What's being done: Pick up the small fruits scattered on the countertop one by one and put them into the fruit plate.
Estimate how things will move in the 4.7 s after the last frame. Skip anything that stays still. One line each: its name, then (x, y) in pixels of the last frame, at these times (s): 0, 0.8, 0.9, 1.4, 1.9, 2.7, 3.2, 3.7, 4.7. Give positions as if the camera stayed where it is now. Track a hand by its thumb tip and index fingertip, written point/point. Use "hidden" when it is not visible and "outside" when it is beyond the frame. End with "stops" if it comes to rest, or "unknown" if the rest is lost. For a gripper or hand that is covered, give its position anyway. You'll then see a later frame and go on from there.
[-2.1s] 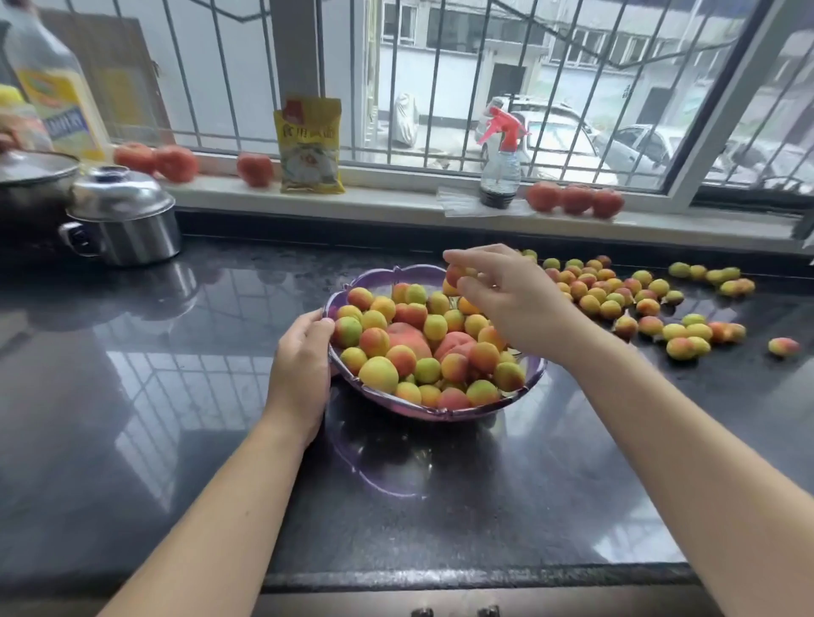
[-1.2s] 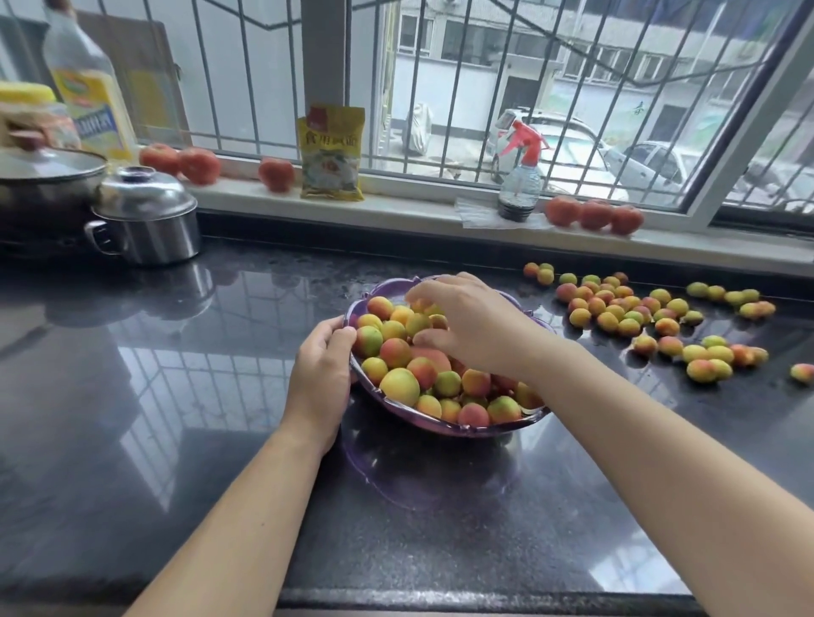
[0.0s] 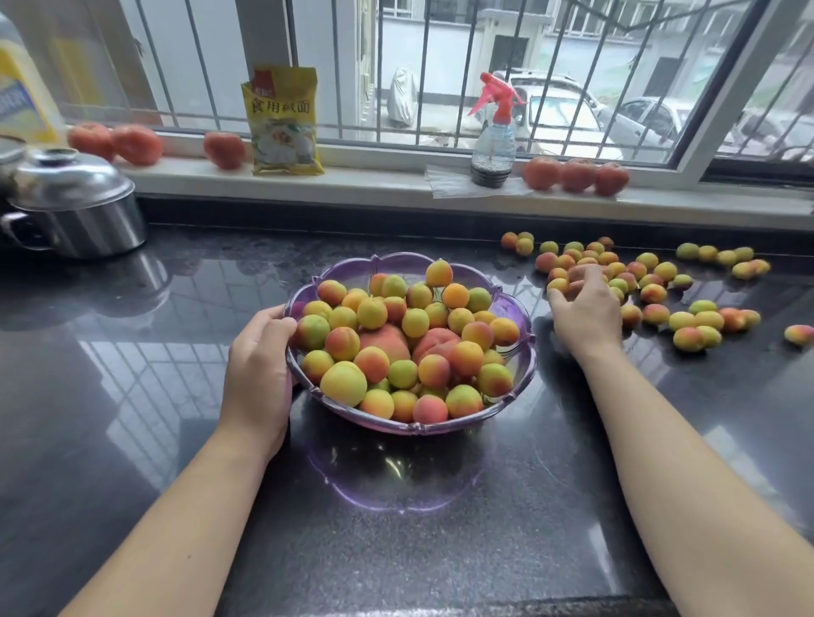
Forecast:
small yellow-orange apricot: (558, 288) (442, 315) stops
small yellow-green blushed apricot: hidden (555, 277) (555, 277) hidden hidden (526, 273) (445, 273) (371, 327) (372, 329)
right hand: (556, 287)/(568, 275) (447, 320)/(435, 297) (446, 322)/(433, 299) (503, 259)/(494, 249) (554, 290)/(552, 260) (527, 271)/(525, 261) (446, 283)/(445, 241) (360, 323)/(364, 304) (526, 291)/(517, 276)

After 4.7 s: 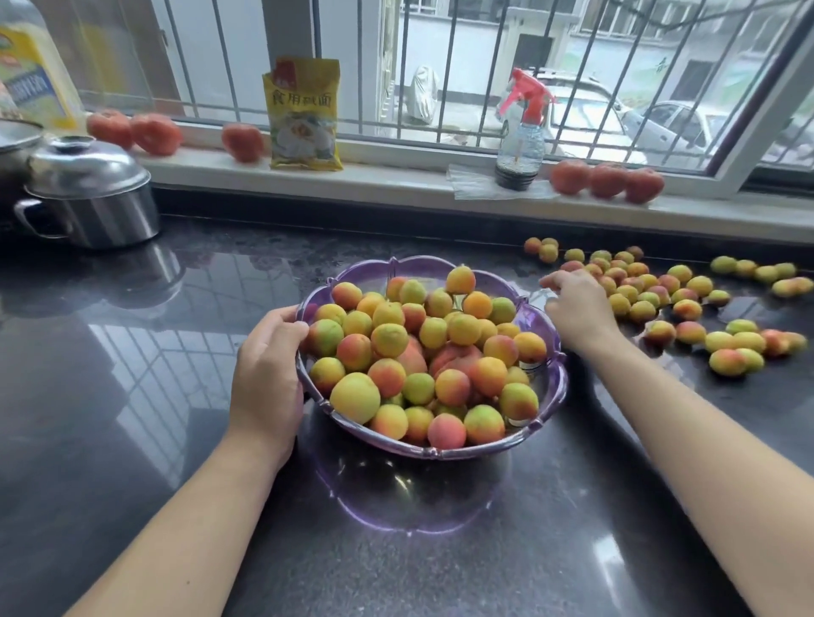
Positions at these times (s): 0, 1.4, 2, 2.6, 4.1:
small orange apricot: (533, 246) (520, 244) (426, 349) (417, 360) (418, 360)
right hand: (551, 302)/(542, 285) (509, 254)/(500, 224) (426, 340)/(402, 327) (413, 353)/(404, 309) (539, 270)/(529, 249)

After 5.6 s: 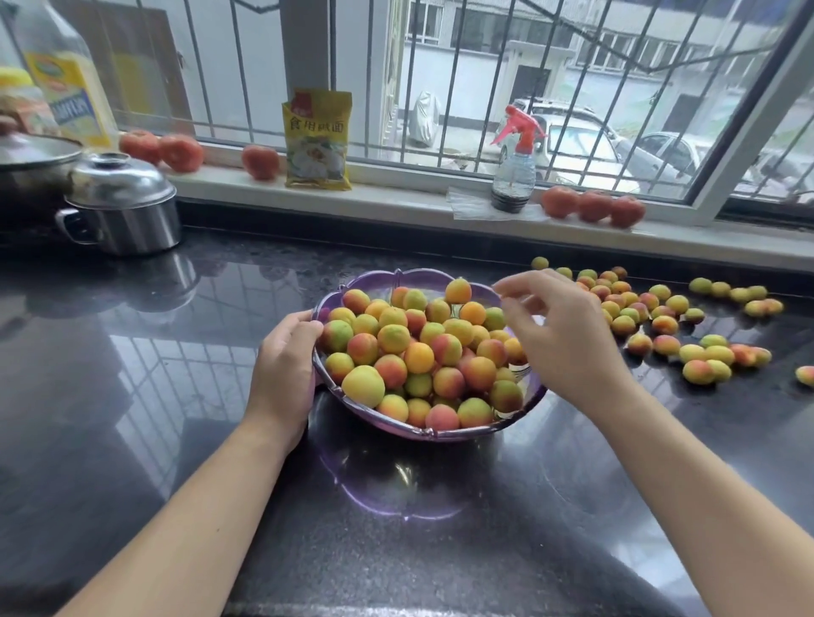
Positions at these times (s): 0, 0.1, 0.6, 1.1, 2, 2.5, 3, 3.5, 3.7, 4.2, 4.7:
small red-yellow apricot: (639, 345) (639, 345) (634, 339) (631, 335) (479, 339) stops
small orange-yellow blushed apricot: (601, 318) (601, 318) (601, 318) (601, 318) (601, 318) (601, 318) (601, 318) (601, 318) (594, 317) (548, 271) (424, 325)
right hand: (508, 296)/(495, 289) (554, 294)/(538, 289) (646, 347)/(651, 333) (626, 334)/(641, 322) (480, 341)/(470, 308) (477, 345)/(470, 327) (603, 332)/(606, 315) (597, 320)/(614, 313) (600, 318)/(605, 314) (547, 267)/(547, 250) (414, 325)/(412, 311)

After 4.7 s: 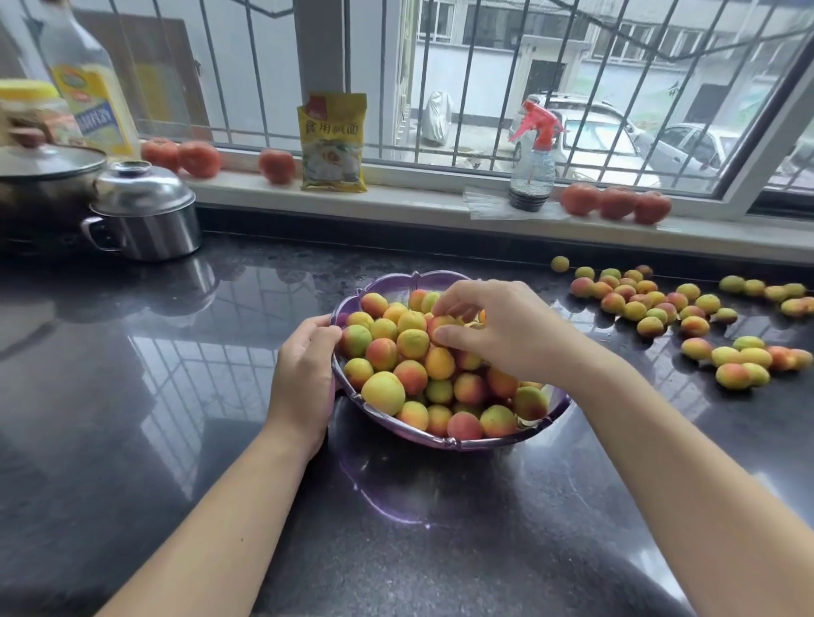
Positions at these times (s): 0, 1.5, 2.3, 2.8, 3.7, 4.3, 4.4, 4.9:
small yellow-green apricot: (582, 288) hidden (561, 255) (458, 308) (475, 313) stops
small greenish-yellow apricot: (560, 265) (560, 265) (560, 265) (560, 265) (560, 265) (549, 256) (547, 257) (534, 273)
right hand: (433, 329)/(431, 315) (569, 301)/(575, 283) (556, 252)/(554, 238) (453, 306)/(443, 296) (549, 300)/(545, 286) (553, 286)/(554, 260) (551, 286)/(551, 262) (529, 275)/(519, 261)

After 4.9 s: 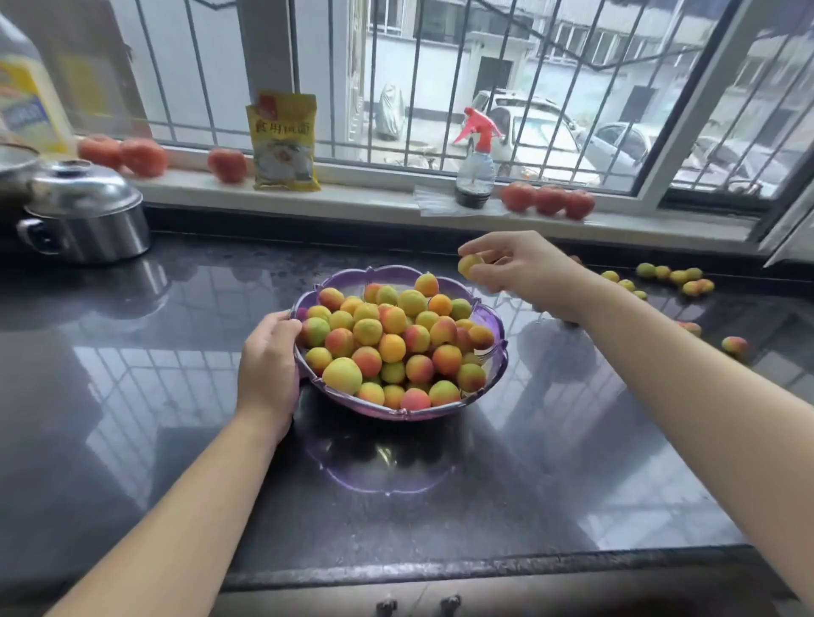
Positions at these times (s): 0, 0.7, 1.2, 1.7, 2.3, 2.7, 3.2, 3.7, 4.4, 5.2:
small greenish-yellow apricot: (471, 266) (422, 284) (444, 289) stops
small red-orange apricot: (638, 346) (638, 346) (638, 346) (638, 346) (638, 354) (614, 336) (469, 293) (459, 295) (466, 288) (466, 288)
small golden apricot: hidden hidden (614, 326) (614, 326) (614, 326) (614, 326) (614, 326) (614, 326) (583, 308) (549, 288)
left hand: (299, 324)/(320, 319) (295, 320)/(313, 312) (305, 322)/(318, 321) (327, 325)/(340, 324) (323, 323)/(337, 321) (327, 324)/(348, 312) (324, 323)/(345, 316) (323, 325)/(342, 315) (319, 328)/(342, 331) (320, 326)/(340, 327)
right hand: (468, 268)/(460, 255) (428, 285)/(416, 278) (548, 325)/(535, 313) (643, 360)/(654, 333) (637, 358)/(645, 351) (615, 336)/(612, 320) (469, 290)/(466, 265) (459, 300)/(458, 285) (580, 323)/(576, 310) (544, 289)/(556, 272)

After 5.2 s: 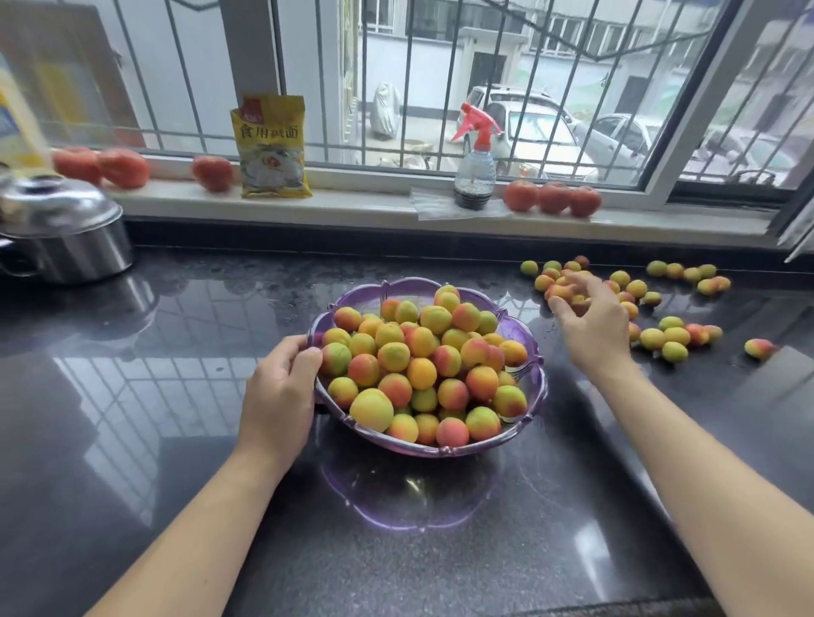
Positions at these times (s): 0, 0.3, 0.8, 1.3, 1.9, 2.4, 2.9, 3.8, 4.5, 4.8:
small golden apricot: (560, 295) (465, 294) (443, 324) stops
small yellow apricot: (653, 338) (653, 338) (653, 338) (653, 338) (628, 333) (609, 329) (508, 261) (395, 313) stops
left hand: (311, 350)/(334, 349) (312, 350)/(336, 350) (312, 349)/(334, 351) (311, 351)/(335, 353) (312, 350)/(331, 369) (313, 351)/(330, 371) (310, 350)/(324, 374) (311, 352)/(327, 372) (311, 352)/(329, 368) (311, 350)/(331, 365)
right hand: (554, 296)/(566, 278) (468, 302)/(455, 280) (446, 329)/(434, 315) (547, 318)/(536, 299) (622, 343)/(623, 318) (612, 329)/(615, 314) (500, 268)/(499, 244) (392, 279)/(394, 276) (664, 365)/(671, 346) (671, 352)/(680, 343)

